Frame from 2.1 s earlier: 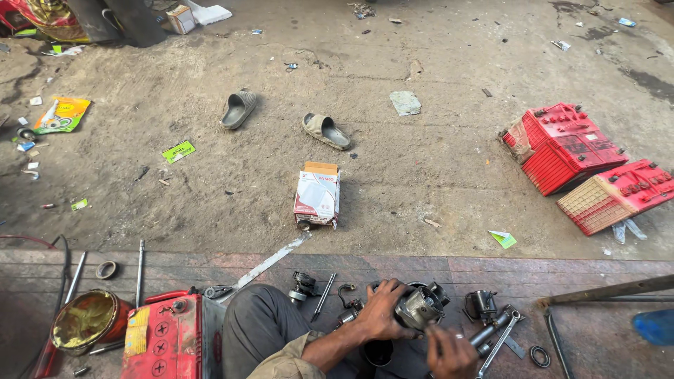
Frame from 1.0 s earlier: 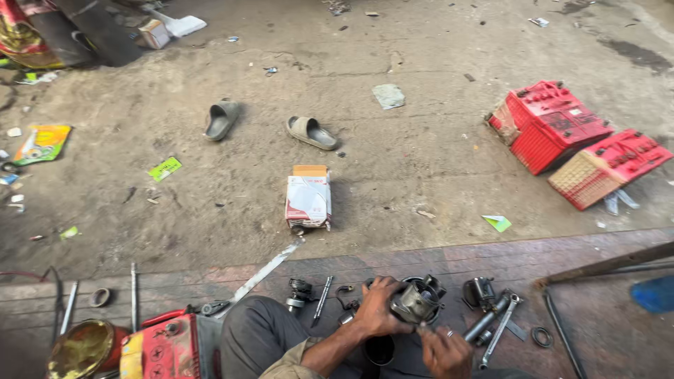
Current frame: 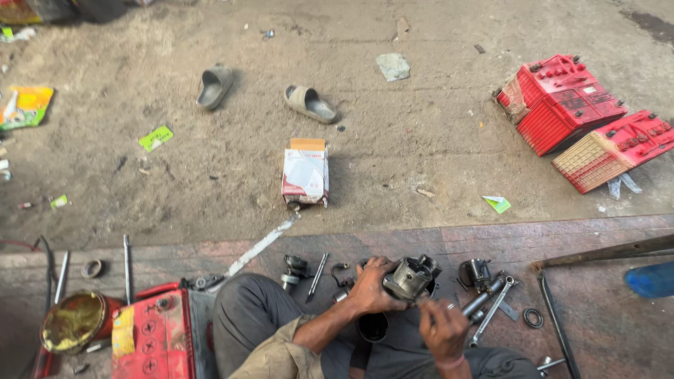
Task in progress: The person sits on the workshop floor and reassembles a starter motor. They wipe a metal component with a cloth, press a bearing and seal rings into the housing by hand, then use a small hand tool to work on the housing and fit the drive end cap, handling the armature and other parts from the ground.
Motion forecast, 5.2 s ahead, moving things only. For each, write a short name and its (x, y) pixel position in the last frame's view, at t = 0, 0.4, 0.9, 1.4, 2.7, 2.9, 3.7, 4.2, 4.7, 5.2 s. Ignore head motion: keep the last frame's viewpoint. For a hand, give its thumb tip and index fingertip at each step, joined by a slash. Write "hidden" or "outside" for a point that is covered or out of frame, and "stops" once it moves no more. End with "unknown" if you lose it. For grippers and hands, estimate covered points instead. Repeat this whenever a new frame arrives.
small flat scraper blade: (419, 301) (413, 303) (426, 290) (419, 293) (426, 296) stops

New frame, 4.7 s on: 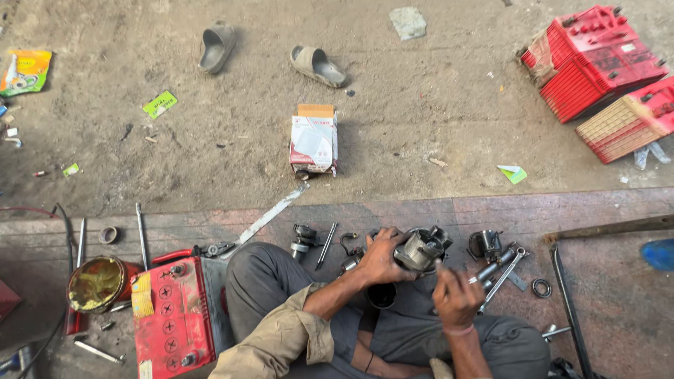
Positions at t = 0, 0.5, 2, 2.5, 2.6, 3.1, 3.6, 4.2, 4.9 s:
small flat scraper blade: (437, 263) (438, 263) (426, 272) (421, 270) (438, 262) (433, 263) (432, 267) (438, 264) (441, 262)

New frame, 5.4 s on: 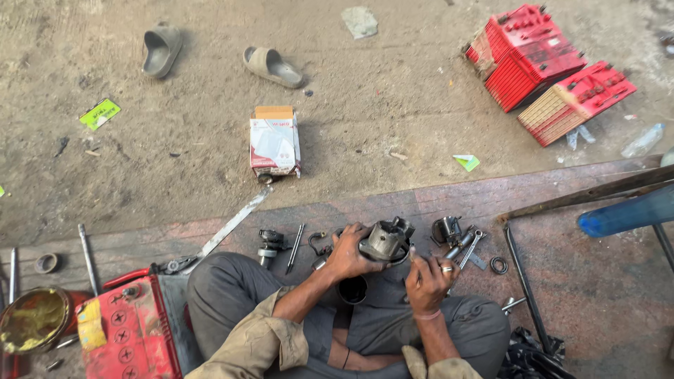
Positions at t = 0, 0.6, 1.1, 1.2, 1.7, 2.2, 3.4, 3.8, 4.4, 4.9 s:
small flat scraper blade: (412, 252) (408, 252) (408, 251) (394, 263) (391, 259) (406, 261) (413, 248) (400, 245) (384, 255) (389, 253)
right hand: (411, 262)/(407, 257) (409, 261)/(406, 261) (406, 262)/(402, 260) (406, 265)/(402, 264) (404, 263)/(400, 260) (414, 260)/(412, 254) (412, 259)/(410, 252) (409, 253)/(405, 248) (396, 259)/(392, 252) (396, 263)/(391, 256)

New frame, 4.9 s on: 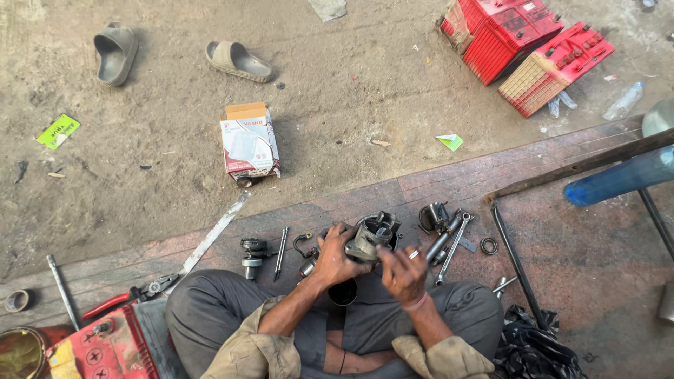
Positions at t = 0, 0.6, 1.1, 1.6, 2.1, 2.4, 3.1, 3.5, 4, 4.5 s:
small flat scraper blade: (377, 247) (374, 256) (375, 256) (373, 259) (384, 254) (389, 248) (390, 248) (376, 263) (389, 251) (380, 260)

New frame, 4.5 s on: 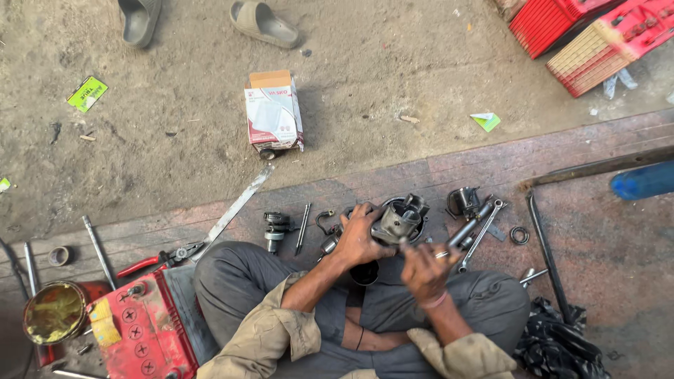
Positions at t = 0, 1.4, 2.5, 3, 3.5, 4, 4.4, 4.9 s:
grey metal starter motor end housing: (399, 220) (402, 224) (410, 226) stops
small flat scraper blade: (402, 242) (408, 246) (418, 244) (408, 247) (413, 244) (407, 246) (422, 255) (421, 257)
left hand: (396, 256)/(384, 210) (396, 261)/(389, 212) (402, 265)/(394, 209) (402, 256)/(396, 207) (404, 259)/(398, 209) (406, 256)/(400, 206) (407, 260)/(399, 208) (404, 262)/(395, 210)
right hand: (412, 247)/(405, 241) (416, 254)/(409, 249) (423, 253)/(416, 247) (417, 255)/(412, 250) (418, 256)/(412, 245) (419, 256)/(411, 244) (432, 268)/(420, 258) (436, 269)/(423, 261)

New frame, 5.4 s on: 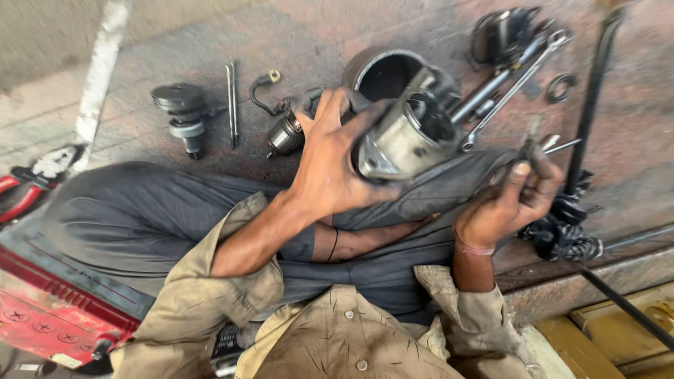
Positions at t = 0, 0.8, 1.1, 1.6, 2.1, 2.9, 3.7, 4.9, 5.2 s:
grey metal starter motor end housing: (406, 135) (382, 120) (364, 111) (361, 112) (352, 106) (351, 103) (348, 103) stops
small flat scraper blade: (530, 137) (412, 122) (393, 107) (388, 107) (386, 83) (403, 114) (389, 88) (387, 80) (388, 74)
left hand: (395, 199)/(384, 105) (378, 175)/(367, 119) (367, 158)/(349, 117) (362, 153)/(342, 111) (355, 149)/(339, 109) (354, 144)/(331, 101) (354, 148)/(334, 106) (353, 138)/(327, 102) (353, 142)/(325, 96)
right hand: (520, 164)/(529, 156) (431, 132)/(434, 126) (420, 119)/(420, 114) (412, 115)/(411, 110) (407, 109)/(402, 103) (408, 121)/(405, 117) (398, 104)/(408, 95) (390, 100)/(398, 95) (392, 96)/(399, 84)

